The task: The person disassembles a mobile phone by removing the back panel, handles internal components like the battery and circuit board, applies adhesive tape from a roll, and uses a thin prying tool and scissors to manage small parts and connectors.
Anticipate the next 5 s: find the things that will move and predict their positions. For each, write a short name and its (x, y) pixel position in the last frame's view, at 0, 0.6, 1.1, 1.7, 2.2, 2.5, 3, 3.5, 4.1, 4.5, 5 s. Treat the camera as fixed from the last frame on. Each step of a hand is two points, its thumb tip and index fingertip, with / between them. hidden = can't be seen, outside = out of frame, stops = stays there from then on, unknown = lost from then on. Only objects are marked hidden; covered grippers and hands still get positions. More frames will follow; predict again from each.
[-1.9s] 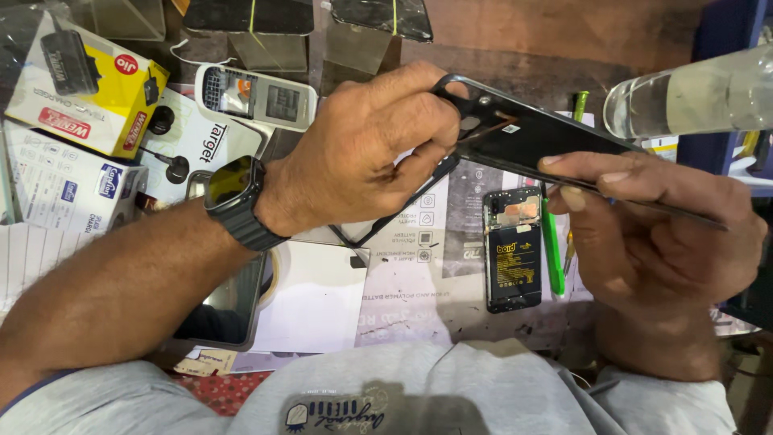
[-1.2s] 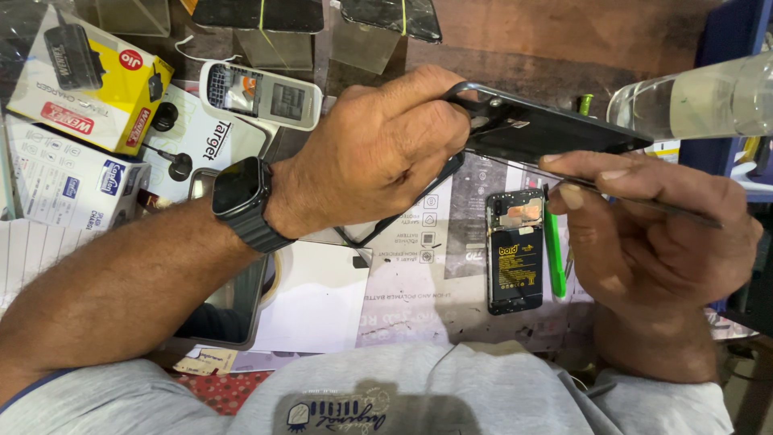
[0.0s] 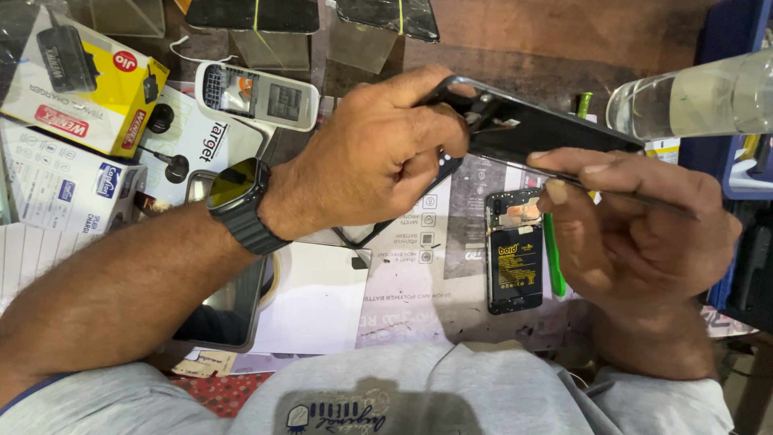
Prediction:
metal tweezers: (582, 182) (574, 190) (576, 193) (576, 195) (571, 194) (571, 199) (568, 200) (573, 206) (585, 211) (583, 207) (575, 201)
left hand: (427, 149)/(450, 148) (432, 142)/(473, 144) (439, 144)/(447, 149) (431, 145)/(444, 145) (437, 149)/(442, 148) (440, 151)/(439, 149) (435, 138)/(468, 152) (438, 154)/(459, 161) (446, 146)/(463, 156) (459, 151)/(478, 154) (444, 152)/(480, 153)
right hand: (564, 186)/(606, 158) (549, 188)/(597, 172) (550, 190)/(605, 169) (548, 193)/(606, 175) (547, 190)/(604, 178) (549, 198)/(605, 184) (546, 202)/(599, 177) (555, 208)/(609, 188) (562, 219)/(626, 191) (556, 207)/(624, 188) (555, 197)/(612, 178)

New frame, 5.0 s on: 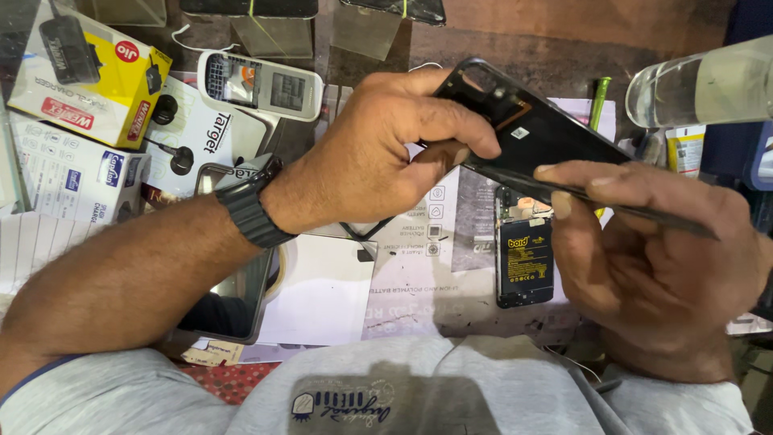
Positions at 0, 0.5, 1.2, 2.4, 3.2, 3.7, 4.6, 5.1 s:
black phone back panel: (534, 135) (537, 126) (545, 130) (545, 139) (540, 134) (545, 144) (549, 138) (550, 136)
metal tweezers: (588, 196) (587, 183) (612, 206) (599, 203) (594, 207) (598, 209) (594, 204) (595, 202)
left hand: (455, 148)/(491, 149) (449, 145)/(488, 144) (453, 150)/(486, 151) (451, 152)/(486, 161) (457, 153)/(481, 154) (441, 158)/(485, 162) (442, 155)/(486, 159) (454, 158)/(485, 157)
right hand: (567, 193)/(626, 172) (565, 182)/(616, 155) (574, 224)/(631, 183) (564, 206)/(626, 177) (565, 197)/(616, 186) (568, 196)/(622, 181) (564, 200)/(620, 187) (559, 202)/(618, 176)

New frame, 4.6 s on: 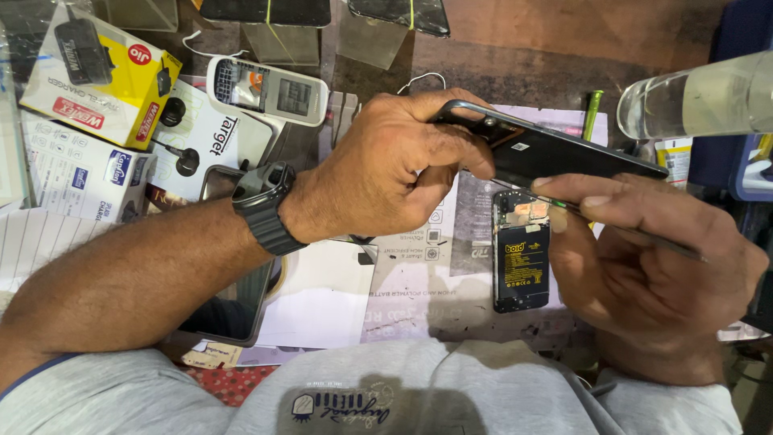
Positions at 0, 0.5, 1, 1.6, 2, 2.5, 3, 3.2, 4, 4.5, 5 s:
black phone back panel: (546, 150) (547, 148) (544, 147) (540, 140) (543, 129) (542, 130) (544, 129) (547, 132) (543, 133) (549, 146) (550, 136)
metal tweezers: (589, 214) (590, 212) (586, 215) (584, 223) (596, 227) (585, 223) (586, 221) (596, 224) (591, 223) (603, 245) (604, 238)
left hand: (442, 164)/(485, 168) (453, 167)/(484, 167) (462, 165)/(485, 164) (463, 158)/(483, 156) (459, 151)/(479, 152) (460, 151)/(480, 155) (454, 147)/(483, 155) (454, 144)/(484, 158) (447, 147)/(478, 158) (444, 153)/(481, 165) (452, 148)/(486, 152)
right hand: (560, 210)/(614, 198) (555, 211)/(613, 188) (552, 204)/(607, 187) (555, 222)/(608, 202) (560, 222)/(622, 202) (549, 210)/(605, 209) (556, 216)/(607, 204) (562, 219)/(625, 203) (558, 221)/(613, 195) (560, 236)/(630, 220) (574, 232)/(632, 217)

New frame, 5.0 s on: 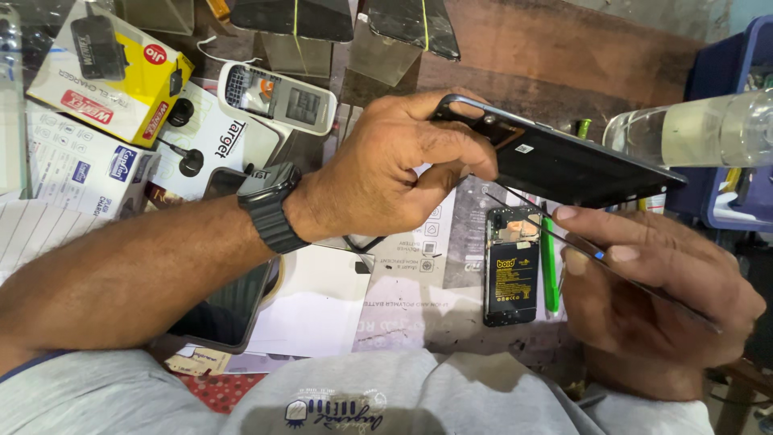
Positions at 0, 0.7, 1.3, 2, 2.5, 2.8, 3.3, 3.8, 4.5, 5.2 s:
black phone back panel: (552, 157) (550, 162) (550, 161) (545, 159) (543, 158) (543, 157) (542, 158) (541, 154) (537, 135) (537, 141)
metal tweezers: (604, 256) (602, 254) (600, 251) (614, 252) (603, 241) (600, 241) (600, 239) (609, 228) (628, 198) (622, 159)
left hand: (457, 165)/(491, 170) (455, 162)/(484, 176) (455, 159)/(483, 176) (451, 159)/(478, 173) (446, 159)/(478, 173) (445, 160)/(476, 174) (443, 161)/(473, 176) (446, 159)/(480, 167) (465, 166)/(487, 156) (478, 183)/(489, 167)
right hand: (574, 249)/(631, 236) (572, 244)/(627, 236) (572, 240)/(630, 232) (581, 243)/(641, 229) (570, 241)/(626, 220) (569, 236)/(622, 221) (574, 230)/(625, 213) (587, 236)/(645, 207) (620, 195)/(666, 180) (628, 152)/(665, 138)

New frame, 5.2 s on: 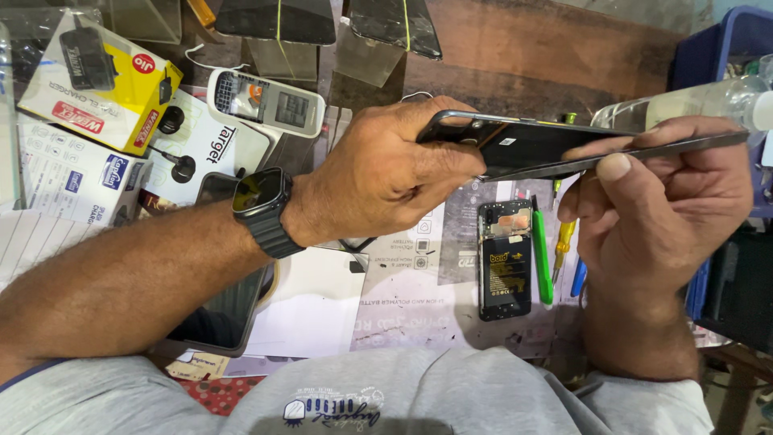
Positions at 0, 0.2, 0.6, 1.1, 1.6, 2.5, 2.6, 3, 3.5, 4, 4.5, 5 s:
black phone back panel: (528, 143) (529, 143) (531, 144) (522, 137) (507, 130) (506, 129) (506, 128) (502, 129) (503, 129) (517, 130) (537, 151) (542, 158)
metal tweezers: (614, 158) (614, 157) (615, 154) (628, 183) (585, 252) (573, 237) (573, 236) (568, 235) (570, 234) (590, 235) (586, 241) (582, 238)
left hand: (471, 185)/(482, 169) (474, 184)/(483, 167) (477, 182)/(485, 167) (472, 175)/(481, 160) (469, 166)/(471, 154) (470, 166)/(467, 159) (470, 164)/(467, 158) (467, 165)/(465, 156) (467, 174)/(468, 156) (441, 158)/(484, 139) (454, 163)/(484, 165) (466, 172)/(488, 167)
right hand: (619, 151)/(655, 137) (619, 151)/(655, 137) (621, 149)/(652, 133) (630, 180)/(668, 163) (551, 267)/(600, 245) (535, 240)/(588, 227) (532, 239)/(588, 225) (540, 245)/(580, 223) (536, 236)/(583, 224) (559, 235)/(604, 225) (537, 233)/(601, 232) (533, 241)/(584, 224)

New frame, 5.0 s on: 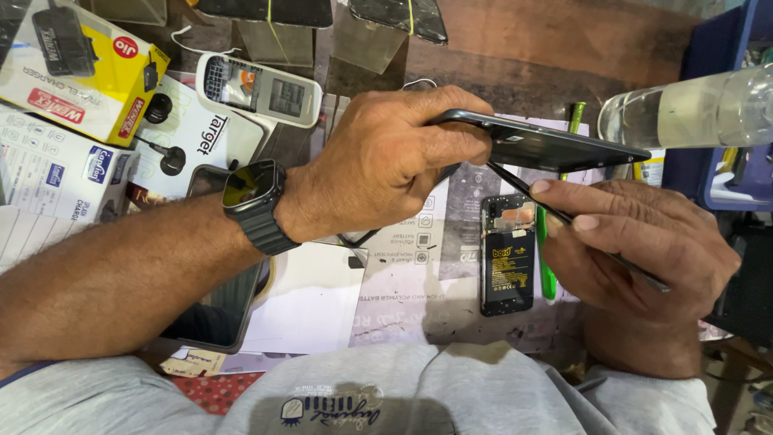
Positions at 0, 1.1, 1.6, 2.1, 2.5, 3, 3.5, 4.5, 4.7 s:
black phone back panel: (537, 143) (538, 156) (540, 160) (540, 160) (540, 160) (541, 154) stops
metal tweezers: (577, 225) (573, 229) (576, 230) (576, 231) (579, 228) (583, 234) stops
left hand: (459, 156)/(482, 151) (446, 156)/(482, 163) (444, 159)/(481, 169) (447, 157)/(479, 169) (446, 159)/(481, 169) (451, 161)/(477, 167) stops
right hand: (527, 228)/(581, 211) (526, 225)/(579, 214) (532, 230)/(577, 212) (532, 227)/(577, 212) (537, 219)/(582, 206) (550, 230)/(590, 210) (541, 233)/(597, 217) (556, 235)/(604, 221) (545, 231)/(603, 218)

